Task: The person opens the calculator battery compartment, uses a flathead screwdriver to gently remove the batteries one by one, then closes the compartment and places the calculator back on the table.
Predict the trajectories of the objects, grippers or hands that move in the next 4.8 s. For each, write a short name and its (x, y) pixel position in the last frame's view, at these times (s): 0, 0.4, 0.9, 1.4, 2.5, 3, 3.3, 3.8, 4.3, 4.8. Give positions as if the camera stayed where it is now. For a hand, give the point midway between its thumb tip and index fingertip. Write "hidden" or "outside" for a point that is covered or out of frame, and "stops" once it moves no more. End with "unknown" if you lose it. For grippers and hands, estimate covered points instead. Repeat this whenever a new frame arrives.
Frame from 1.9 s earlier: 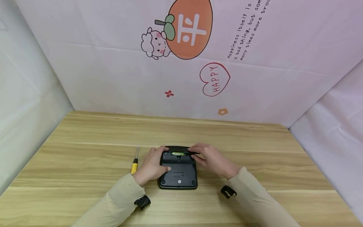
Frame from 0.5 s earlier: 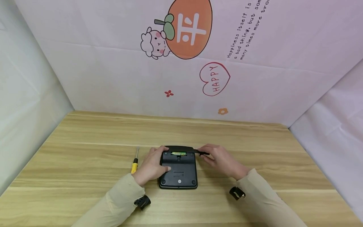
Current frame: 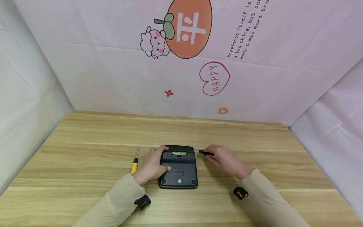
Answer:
black battery cover: (206, 153) (209, 153) (211, 153) (212, 153) (211, 153) (211, 153) (211, 153) (212, 154) stops

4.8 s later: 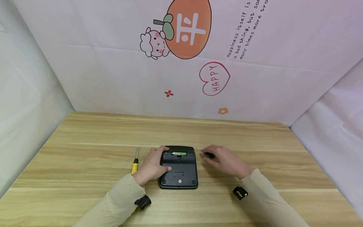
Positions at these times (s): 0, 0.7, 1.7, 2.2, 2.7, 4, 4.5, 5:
left hand: (174, 158) (174, 158) (174, 159) (174, 158) (174, 158) (173, 158) (167, 156) (152, 158)
right hand: (206, 155) (202, 156) (195, 159) stops

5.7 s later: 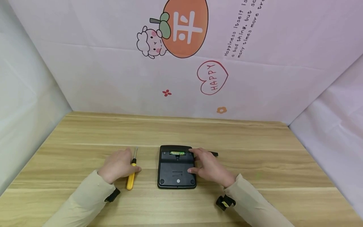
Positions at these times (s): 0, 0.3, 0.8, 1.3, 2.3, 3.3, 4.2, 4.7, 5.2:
yellow-handled screwdriver: (133, 169) (134, 169) (132, 169) (138, 160) (151, 152) (157, 147) (163, 143) (152, 147) (149, 149)
left hand: (138, 169) (138, 171) (136, 169) (143, 162) (156, 155) (159, 151) (159, 149) (157, 152) (155, 153)

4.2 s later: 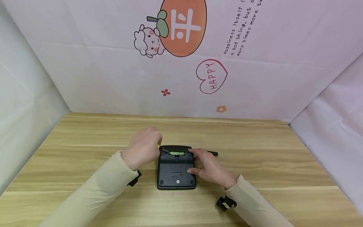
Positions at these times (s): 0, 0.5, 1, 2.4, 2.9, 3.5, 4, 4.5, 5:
yellow-handled screwdriver: (159, 147) (148, 150) (147, 152) (150, 151) (162, 150) (149, 152) (147, 155) (147, 156) (145, 157)
left hand: (158, 150) (156, 153) (154, 154) (157, 153) (156, 151) (157, 154) (155, 156) stops

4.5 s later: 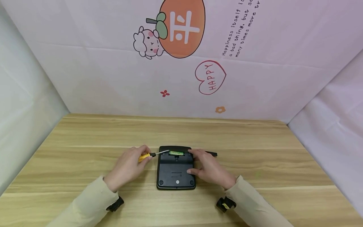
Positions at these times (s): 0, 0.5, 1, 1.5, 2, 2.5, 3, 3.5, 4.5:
yellow-handled screwdriver: (146, 156) (144, 159) (144, 164) (142, 168) (140, 168) (136, 170) (134, 169) (135, 170) (132, 181)
left hand: (155, 157) (153, 157) (151, 159) (148, 162) (145, 163) (141, 165) (139, 165) (139, 165) (141, 161)

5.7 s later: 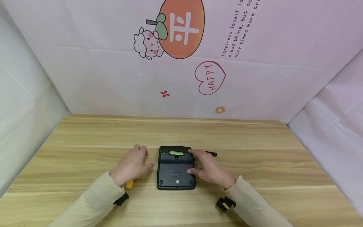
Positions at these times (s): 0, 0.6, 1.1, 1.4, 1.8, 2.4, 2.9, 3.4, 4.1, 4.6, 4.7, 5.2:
left hand: (154, 161) (159, 161) (161, 161) (164, 161) (166, 161) (172, 160) stops
right hand: (192, 161) (192, 161) (192, 160) (192, 160) (192, 160) (192, 160) (192, 160) (191, 160) (190, 160) (189, 159) (188, 158) (185, 156)

